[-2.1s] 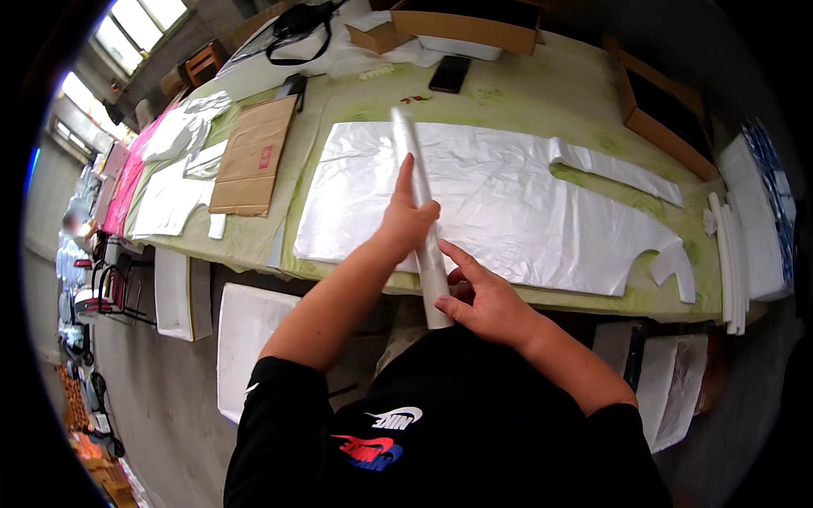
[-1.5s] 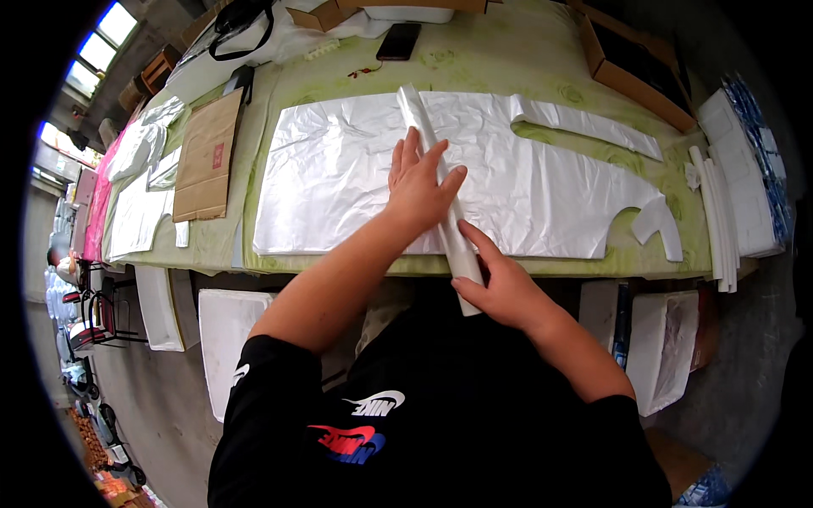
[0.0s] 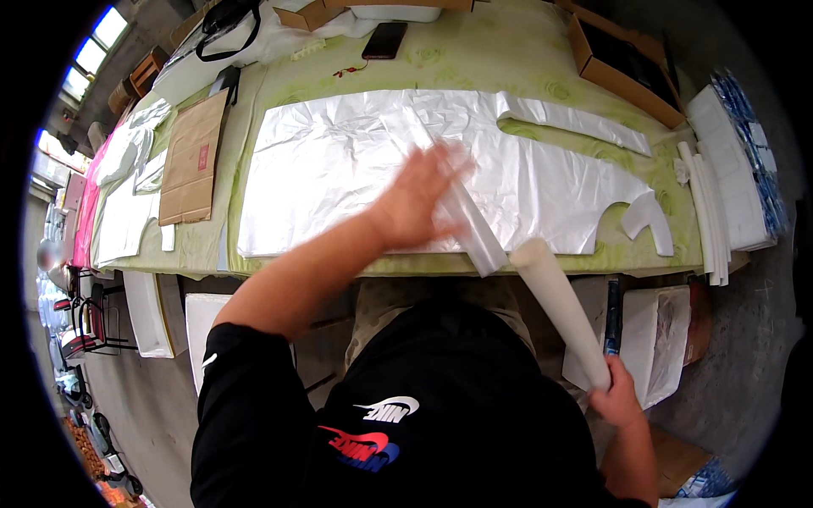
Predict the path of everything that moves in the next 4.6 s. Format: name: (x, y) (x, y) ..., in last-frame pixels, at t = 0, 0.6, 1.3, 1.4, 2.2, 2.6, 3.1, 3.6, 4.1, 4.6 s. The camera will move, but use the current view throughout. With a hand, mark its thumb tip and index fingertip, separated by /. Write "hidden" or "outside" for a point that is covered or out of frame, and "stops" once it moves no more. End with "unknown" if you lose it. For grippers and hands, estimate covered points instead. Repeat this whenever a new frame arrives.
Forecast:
white foam tube: (565, 315) (514, 155) stops
thin white plastic cutout sheet: (455, 197) (439, 225) (443, 219) (445, 207) (446, 219) (439, 238) (442, 205) (438, 203) (412, 292) (225, 357)
left hand: (460, 228)/(466, 163) (423, 265)/(461, 239) (440, 253)/(411, 180) (434, 245)/(411, 178) (443, 261)/(440, 202) (417, 235)/(424, 220) (420, 211)/(412, 210) (451, 235)/(451, 192) (405, 273)/(415, 267) (217, 358)/(221, 348)
right hand: (590, 390)/(598, 363) (556, 203)/(567, 177) (453, 238)/(457, 231) (455, 220)/(458, 221) (460, 248)/(465, 220) (470, 249)/(460, 227) (454, 209)/(469, 214) (455, 207)/(457, 173) (424, 274)/(413, 246) (403, 274)/(392, 266)

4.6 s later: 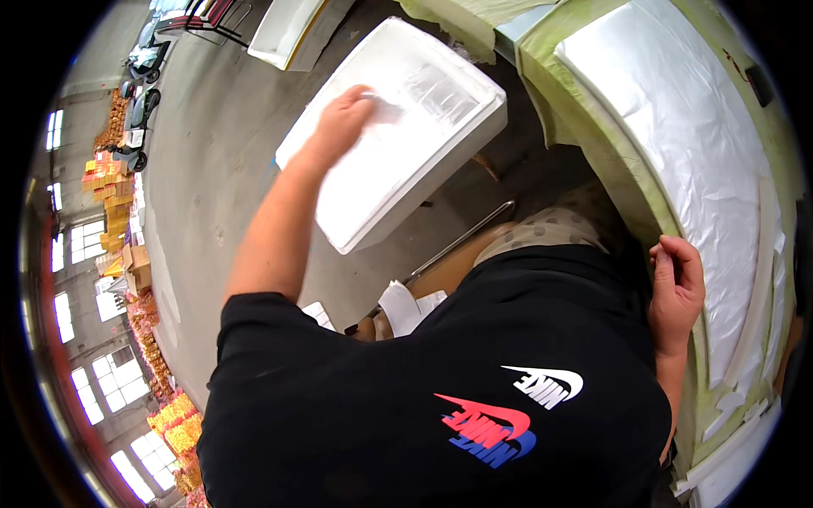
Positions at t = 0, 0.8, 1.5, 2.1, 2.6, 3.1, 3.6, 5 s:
white foam tube: (762, 282) (762, 282) (734, 290) (718, 258) stops
thin white plastic cutout sheet: (379, 109) (352, 155) hidden hidden hidden hidden hidden hidden
thin white plastic cutout sheet: (699, 178) (699, 178) (699, 178) (699, 178) (705, 277) (744, 232) (735, 238) (698, 205)
left hand: (369, 103)/(381, 98) (342, 162)/(337, 153) (684, 198)/(710, 190) (708, 350)/(719, 339) (743, 333)/(740, 324) (791, 257)/(791, 251) (768, 288)/(790, 237) (700, 248)/(712, 245)
right hand: (660, 253)/(662, 238) (666, 270)/(668, 256) (707, 329)/(731, 320) (691, 374)/(702, 369) (710, 369)/(725, 364) (745, 335)/(777, 346) (714, 320)/(738, 301) (709, 342)/(716, 338)

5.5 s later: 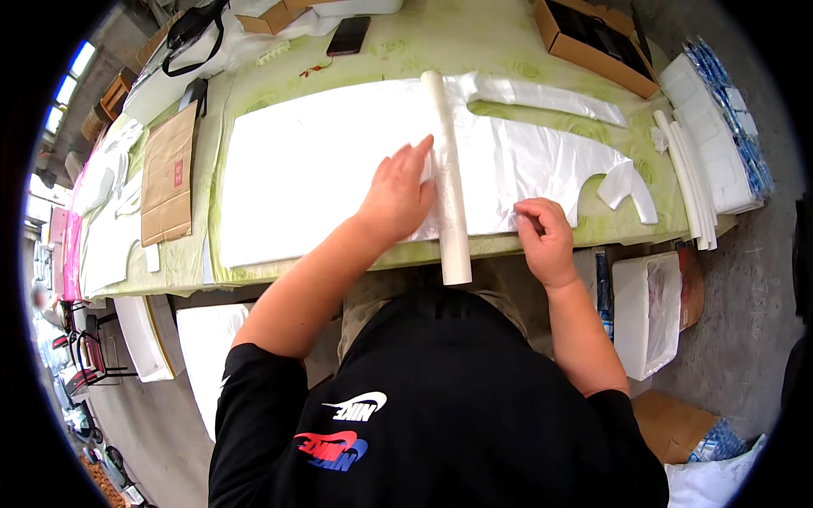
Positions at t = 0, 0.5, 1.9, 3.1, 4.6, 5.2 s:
white foam tube: (448, 175) (441, 172) (394, 177) (379, 177) (312, 184) (301, 192)
thin white plastic cutout sheet: (419, 165) (424, 155) (365, 156) (336, 175) (299, 172) (294, 181)
left hand: (425, 184)/(426, 140) (427, 188)/(436, 140) (347, 191)/(367, 172) (308, 193)/(307, 186) (274, 177)/(280, 154) (307, 206)/(307, 173)
right hand: (521, 217)/(520, 208) (437, 231)/(425, 203) (355, 227)/(348, 216) (365, 239)/(355, 236) (306, 255)/(298, 228) (332, 282)/(317, 277)

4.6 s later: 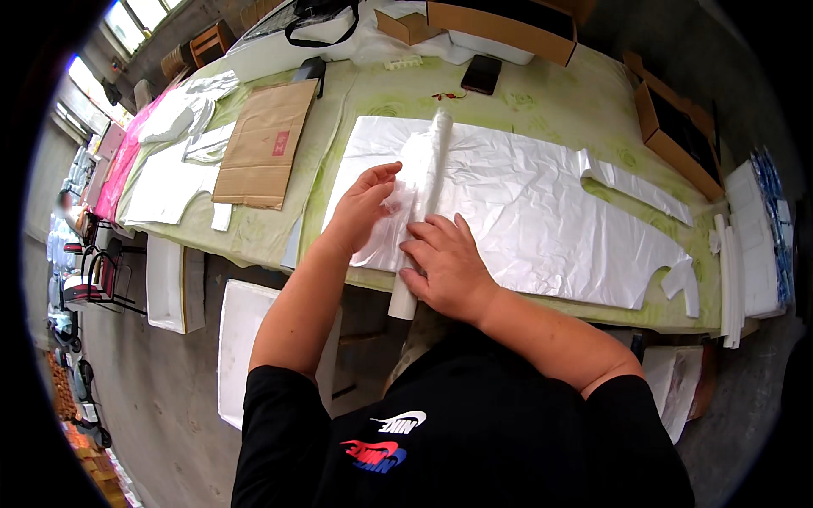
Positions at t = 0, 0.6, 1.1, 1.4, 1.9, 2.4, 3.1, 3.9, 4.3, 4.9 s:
white foam tube: (423, 207) (402, 209) (375, 205) (361, 199) (320, 188) (472, 220) (531, 263) (585, 392) (603, 300) (593, 214)
thin white plastic cutout sheet: (409, 190) (398, 197) (377, 195) (364, 185) (324, 180) (474, 206) (528, 246) (523, 242) (531, 241) (534, 265)
left hand: (390, 188)/(398, 166) (413, 226)/(421, 194) (362, 215)/(371, 195) (375, 215)/(366, 181) (337, 189)/(316, 163) (488, 206)/(451, 157) (493, 160)/(490, 159) (517, 157)/(511, 148) (509, 289)/(536, 240) (506, 317)/(541, 298)
right hand: (408, 274)/(407, 246) (430, 308)/(420, 299) (454, 319)/(448, 312) (459, 322)/(451, 317) (478, 319)/(472, 312) (479, 311)/(486, 246) (551, 344)/(557, 289) (592, 456)/(600, 423) (616, 383)/(630, 347) (593, 287)/(601, 249)

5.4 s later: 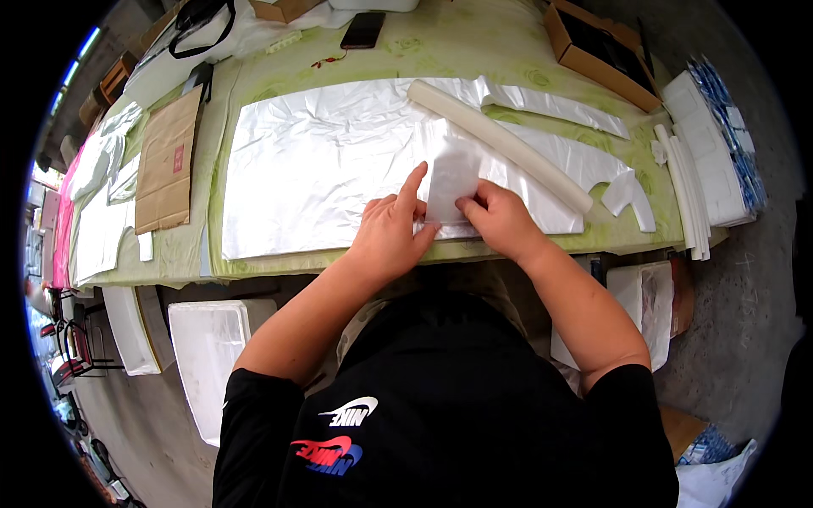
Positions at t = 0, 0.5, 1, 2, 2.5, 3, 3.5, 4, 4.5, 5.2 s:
white foam tube: (503, 141) (503, 141) (503, 141) (503, 141) (503, 141) (503, 141) (503, 141) (503, 141) (503, 141) (494, 166)
thin white plastic cutout sheet: (451, 188) (449, 192) (455, 233) (453, 188) (426, 244) (382, 276) (209, 349) (239, 316) hidden hidden
left hand: (433, 227)/(421, 168) (456, 235)/(453, 176) (433, 244)/(454, 203) (457, 212)/(459, 171) (404, 262)/(412, 260) (365, 264)/(368, 259) (197, 344)/(197, 338) (252, 314)/(240, 307) (256, 324)/(246, 312) (414, 204)/(426, 178)
right hand: (459, 205)/(462, 205) (455, 199)/(466, 182) (483, 243)/(475, 221) (466, 192)/(473, 168) (446, 245)/(439, 214) (392, 255)/(387, 248) (369, 277)/(363, 275) (367, 280)/(360, 279) (379, 275)/(369, 272) (501, 221)/(500, 182)

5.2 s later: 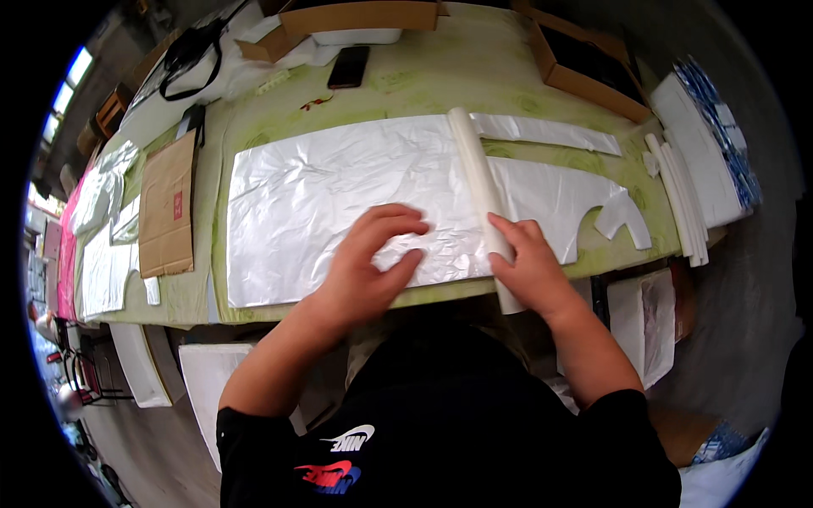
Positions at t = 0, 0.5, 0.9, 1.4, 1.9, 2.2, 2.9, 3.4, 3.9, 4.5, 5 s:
white foam tube: (485, 203) (477, 208) (477, 208) (477, 208) (477, 208) (477, 208) (477, 208) (477, 208) (477, 208) (477, 208) (471, 212)
thin white plastic cutout sheet: (426, 190) (426, 190) (426, 190) (492, 235) (497, 232) (499, 233) (536, 193) (536, 194) (450, 179) (420, 193) (431, 196)
left hand: (408, 253)/(417, 228) (545, 245)/(540, 228) (544, 241)/(539, 229) (543, 227)/(537, 223) (542, 236)/(536, 231) (543, 237)/(537, 229) (536, 226)/(532, 222) (560, 226)/(556, 200) (369, 158)/(370, 154) (358, 164)/(354, 157) (449, 234)/(449, 195)
right hand: (496, 257)/(493, 217) (554, 270)/(556, 258) (557, 280)/(559, 270) (559, 277)/(563, 265) (549, 239)/(566, 221) (552, 240)/(566, 222) (586, 184)/(607, 155) (594, 218)/(617, 180) (543, 231)/(578, 172) (535, 254)/(540, 228) (484, 276)/(481, 249)

